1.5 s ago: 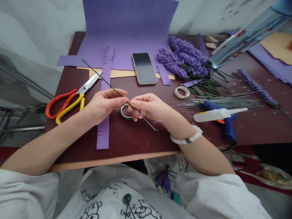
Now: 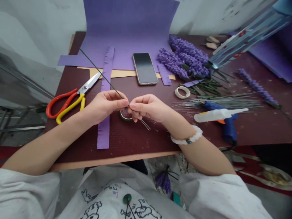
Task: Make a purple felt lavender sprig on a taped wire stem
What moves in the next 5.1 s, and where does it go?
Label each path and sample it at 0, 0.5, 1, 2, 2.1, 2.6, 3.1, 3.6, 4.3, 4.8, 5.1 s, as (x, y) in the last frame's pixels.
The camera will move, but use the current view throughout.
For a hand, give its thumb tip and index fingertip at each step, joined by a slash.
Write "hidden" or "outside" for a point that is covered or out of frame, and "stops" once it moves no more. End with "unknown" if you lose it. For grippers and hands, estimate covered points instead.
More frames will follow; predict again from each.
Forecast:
green taped wire stem: (115, 89) (112, 82) (115, 90) (118, 94) (114, 91) (111, 88) (116, 85) (110, 82) (112, 83) (107, 77) (104, 72)
left hand: (132, 104)/(127, 102) (129, 102)/(128, 93) (130, 101)/(127, 93) (134, 105)/(126, 108) (133, 104)/(127, 106) (132, 102)/(128, 99) (132, 101)/(126, 103) (130, 102)/(128, 102) (132, 102)/(125, 103) (130, 100)/(127, 101) (131, 100)/(129, 99)

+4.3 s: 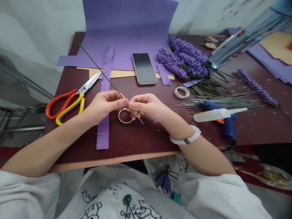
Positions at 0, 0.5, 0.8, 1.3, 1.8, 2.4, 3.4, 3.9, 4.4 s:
green taped wire stem: (111, 83) (107, 78) (103, 72) (109, 78) (102, 71) (105, 78) (92, 75) (94, 75) (103, 79)
left hand: (131, 102)/(125, 103) (130, 101)/(126, 101) (130, 100)/(128, 99) (130, 103)/(126, 104) (130, 102)/(129, 101) (130, 101)/(126, 102) (130, 99)/(125, 98) (130, 100)/(127, 96) (131, 99)/(125, 100)

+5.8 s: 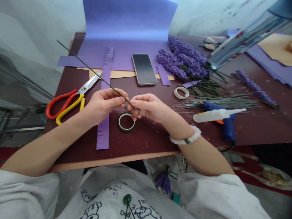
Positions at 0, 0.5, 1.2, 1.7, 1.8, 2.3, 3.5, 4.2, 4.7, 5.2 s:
green taped wire stem: (99, 76) (106, 86) (99, 67) (99, 67) (98, 66) (104, 70) (101, 74) (101, 66) (105, 61) (100, 68)
left hand: (129, 101)/(127, 97) (130, 102)/(125, 101) (127, 103)/(127, 92) (130, 102)/(127, 101) (130, 102)/(128, 101) (129, 99)/(129, 97) (129, 99)/(126, 95) (127, 99)/(126, 89) (130, 102)/(126, 105) (126, 109)/(128, 107)
right hand: (131, 104)/(130, 110) (129, 105)/(128, 111) (129, 107)/(129, 114) (129, 106)/(129, 112) (129, 106)/(129, 113) (129, 106)/(128, 112) (129, 106)/(127, 112) (127, 107)/(128, 113) (127, 106)/(128, 113) (127, 109)/(128, 115)

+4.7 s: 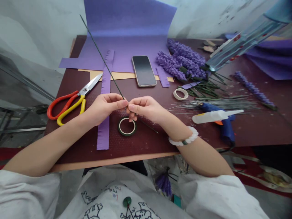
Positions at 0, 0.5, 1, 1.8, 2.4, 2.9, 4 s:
green taped wire stem: (106, 64) (101, 70) (86, 94) (82, 102) (78, 102) (70, 98) (73, 100)
dark green floral tape roll: (127, 127) (127, 127) (127, 127) (130, 132) (133, 128) (134, 131) (134, 131)
red and yellow scissors: (78, 96) (78, 96) (78, 96) (78, 96) (78, 96) (78, 96) (82, 91)
left hand: (130, 104)/(126, 106) (126, 110)/(128, 108) (127, 109)/(131, 106) (124, 106)/(128, 103) (123, 103)/(127, 102) (125, 105)/(126, 105) (130, 121)/(132, 120)
right hand: (127, 107)/(128, 114) (127, 110)/(128, 116) (131, 105)/(131, 112) (128, 105)/(127, 110) (127, 101)/(128, 105) (129, 101)/(130, 109) (94, 83)/(92, 83)

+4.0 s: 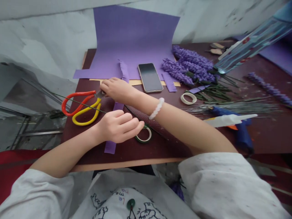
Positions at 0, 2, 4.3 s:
red and yellow scissors: (95, 98) (204, 57) (145, 84)
long fringed purple felt strip: (119, 106) (147, 101) (149, 106)
left hand: (139, 125)/(142, 124) (129, 106)/(129, 106) (127, 103)/(129, 101)
right hand: (105, 90)/(103, 90) outside/(235, 46) (161, 74)/(159, 69)

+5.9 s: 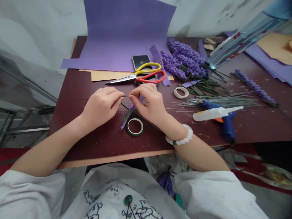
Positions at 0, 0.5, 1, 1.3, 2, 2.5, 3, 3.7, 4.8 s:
green taped wire stem: (84, 99) (83, 90) (84, 70) (92, 53) (98, 58) (95, 59) (87, 84) (83, 89) (88, 94)
left hand: (122, 99)/(123, 97) (121, 98)/(121, 101) (125, 103)/(126, 99) (98, 103)/(90, 110) (64, 97)/(55, 95) (62, 99)/(54, 100) (115, 100)/(117, 88) (118, 100)/(121, 99) (119, 100)/(121, 99)
right hand: (130, 97)/(131, 101) (126, 101)/(127, 104) (132, 95)/(135, 98) (136, 89)/(140, 93) (137, 88)/(139, 91) (134, 88)/(137, 91) (131, 95)/(132, 97) (128, 101)/(128, 106) (128, 100)/(130, 105)

